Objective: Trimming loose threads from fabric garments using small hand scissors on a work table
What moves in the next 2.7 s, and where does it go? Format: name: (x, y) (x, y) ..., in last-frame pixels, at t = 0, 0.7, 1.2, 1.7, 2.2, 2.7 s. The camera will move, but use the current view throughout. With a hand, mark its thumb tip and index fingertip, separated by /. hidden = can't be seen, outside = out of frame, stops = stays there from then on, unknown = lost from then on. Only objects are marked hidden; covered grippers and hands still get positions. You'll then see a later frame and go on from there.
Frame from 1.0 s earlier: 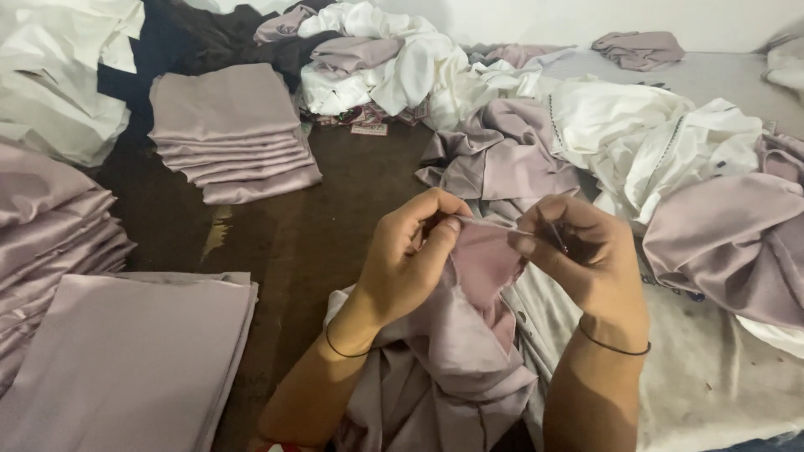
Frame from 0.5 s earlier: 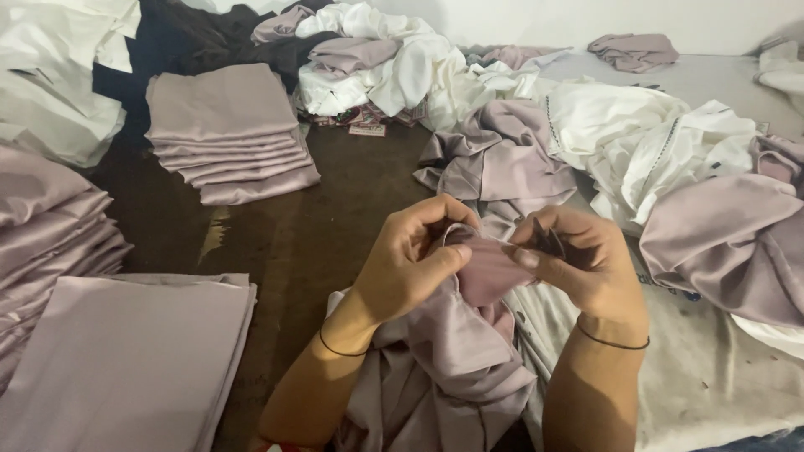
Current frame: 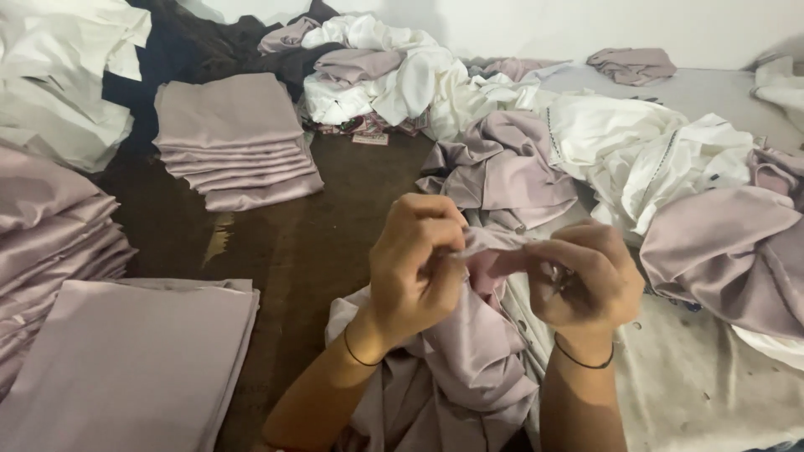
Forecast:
small black thread snips: (562, 279) (567, 290) (604, 300) (573, 256) (542, 274) (604, 257)
left hand: (450, 234)/(463, 252) (452, 245)/(447, 260) (452, 234)/(459, 251) (442, 224)/(423, 238) (449, 219)/(440, 236) (480, 251)/(488, 248)
right hand: (543, 248)/(533, 246) (509, 276)/(534, 248) (523, 266)/(543, 277) (515, 248)/(516, 243) (487, 254)/(490, 244) (546, 260)/(546, 267)

